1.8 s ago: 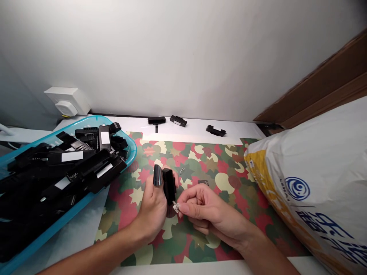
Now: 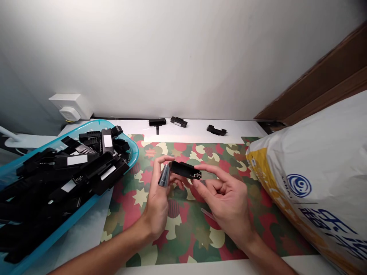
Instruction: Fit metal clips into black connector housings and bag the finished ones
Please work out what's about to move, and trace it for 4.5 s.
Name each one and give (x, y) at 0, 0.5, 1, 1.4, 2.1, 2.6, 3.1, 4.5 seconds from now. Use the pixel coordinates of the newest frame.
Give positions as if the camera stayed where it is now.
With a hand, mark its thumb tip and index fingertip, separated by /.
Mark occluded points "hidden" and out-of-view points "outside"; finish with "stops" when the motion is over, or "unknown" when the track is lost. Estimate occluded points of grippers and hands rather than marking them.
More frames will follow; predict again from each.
black connector housing: (185, 170) (187, 177) (182, 184) (181, 187) (181, 188) (179, 186) (187, 197) (182, 185)
left hand: (169, 167)/(173, 162) (173, 172)/(182, 170) (197, 185)/(199, 182) (194, 183)/(195, 187) (193, 190)/(188, 189) (185, 202)/(182, 190) (194, 220)/(189, 195) (188, 198)/(186, 186)
right hand: (196, 179)/(192, 171) (195, 177)/(188, 169) (195, 183)/(186, 175) (192, 188)/(183, 177) (191, 189)/(183, 178) (194, 184)/(187, 179) (199, 201)/(209, 208) (210, 176)/(209, 166)

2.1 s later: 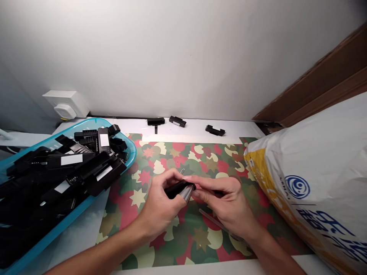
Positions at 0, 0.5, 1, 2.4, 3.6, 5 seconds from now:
black connector housing: (179, 189) (177, 187) (185, 198) (180, 186) (191, 192) (188, 197)
left hand: (191, 191)/(186, 190) (183, 203)/(180, 191) (191, 221)/(187, 196) (186, 199)/(184, 187) (189, 196)/(204, 182) (191, 207)/(198, 188)
right hand: (189, 190)/(181, 179) (192, 185)/(185, 179) (197, 203)/(207, 209) (208, 176)/(207, 166) (205, 178)/(210, 162) (196, 183)/(196, 163)

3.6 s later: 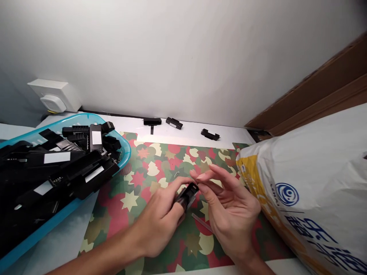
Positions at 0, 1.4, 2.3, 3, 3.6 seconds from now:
black connector housing: (186, 196) (182, 201) (174, 191) (179, 202) (178, 203)
left hand: (183, 200)/(199, 186) (184, 212)/(193, 192) (188, 188)/(183, 186) (187, 223)/(181, 208) (188, 224)/(178, 208)
right hand: (201, 182)/(207, 166) (192, 187)/(192, 166) (185, 191)/(183, 184) (197, 198)/(195, 206) (192, 209)/(200, 209)

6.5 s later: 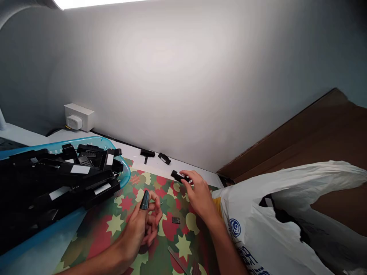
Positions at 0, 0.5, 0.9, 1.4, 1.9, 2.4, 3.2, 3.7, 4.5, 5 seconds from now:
black connector housing: (181, 178) (162, 216) (163, 215) (166, 212) (165, 216) (172, 217) (162, 227) (161, 226) (161, 227) (166, 219)
left hand: (153, 193)/(157, 211) (162, 203)/(166, 198) (168, 210)/(169, 206) (168, 209)/(165, 225) (166, 210)/(162, 225) (172, 206)/(177, 215) (167, 204)/(166, 229) (165, 204)/(162, 229) (164, 203)/(161, 221) (162, 197)/(162, 220)
right hand: (185, 180)/(179, 174) (171, 207)/(174, 192) (169, 209)/(177, 197) (172, 213)/(180, 202) (173, 218)/(173, 211) (169, 219)/(178, 203) (166, 219)/(173, 201) (168, 222)/(170, 210) (171, 218)/(171, 204) (178, 219)/(177, 205)

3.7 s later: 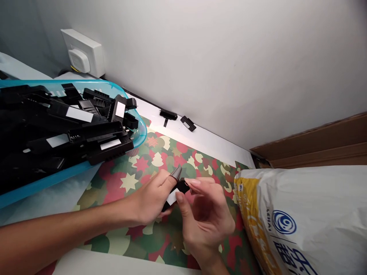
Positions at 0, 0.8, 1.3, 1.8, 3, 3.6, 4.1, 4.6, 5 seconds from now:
black connector housing: (175, 195) (175, 195) (181, 189) (176, 182) (174, 204) (176, 191) (183, 195) stops
left hand: (182, 171)/(174, 195) (181, 169)/(174, 186) (179, 163)/(176, 185) (180, 154)/(169, 173) (196, 177)/(184, 199) (185, 166)/(174, 180) (197, 185)/(179, 192) (185, 185)/(168, 192) (188, 188)/(169, 193)
right hand: (183, 191)/(191, 182) (188, 188)/(191, 172) (200, 192)/(198, 175) (177, 198)/(186, 184) (168, 224)/(182, 193) (180, 199)/(191, 187) (193, 190)/(190, 188) (197, 188)/(192, 189) (195, 195)/(193, 195)

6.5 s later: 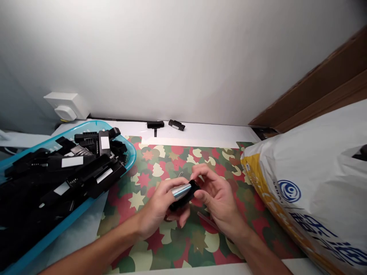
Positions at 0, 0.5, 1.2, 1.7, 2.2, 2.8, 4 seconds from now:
black connector housing: (183, 196) (182, 197) (187, 200) (186, 198) (188, 202) (183, 196) (168, 175)
left hand: (188, 182)/(190, 198) (195, 190)/(186, 204) (199, 212)/(189, 214) (195, 210)/(197, 213) (199, 213)/(185, 217) (196, 208)/(180, 212) (170, 166)/(186, 179)
right hand: (195, 190)/(191, 182) (191, 195)/(190, 186) (207, 202)/(204, 209) (227, 177)/(210, 191) (202, 198)/(199, 184) (196, 191)/(194, 183) (179, 193)/(173, 188)

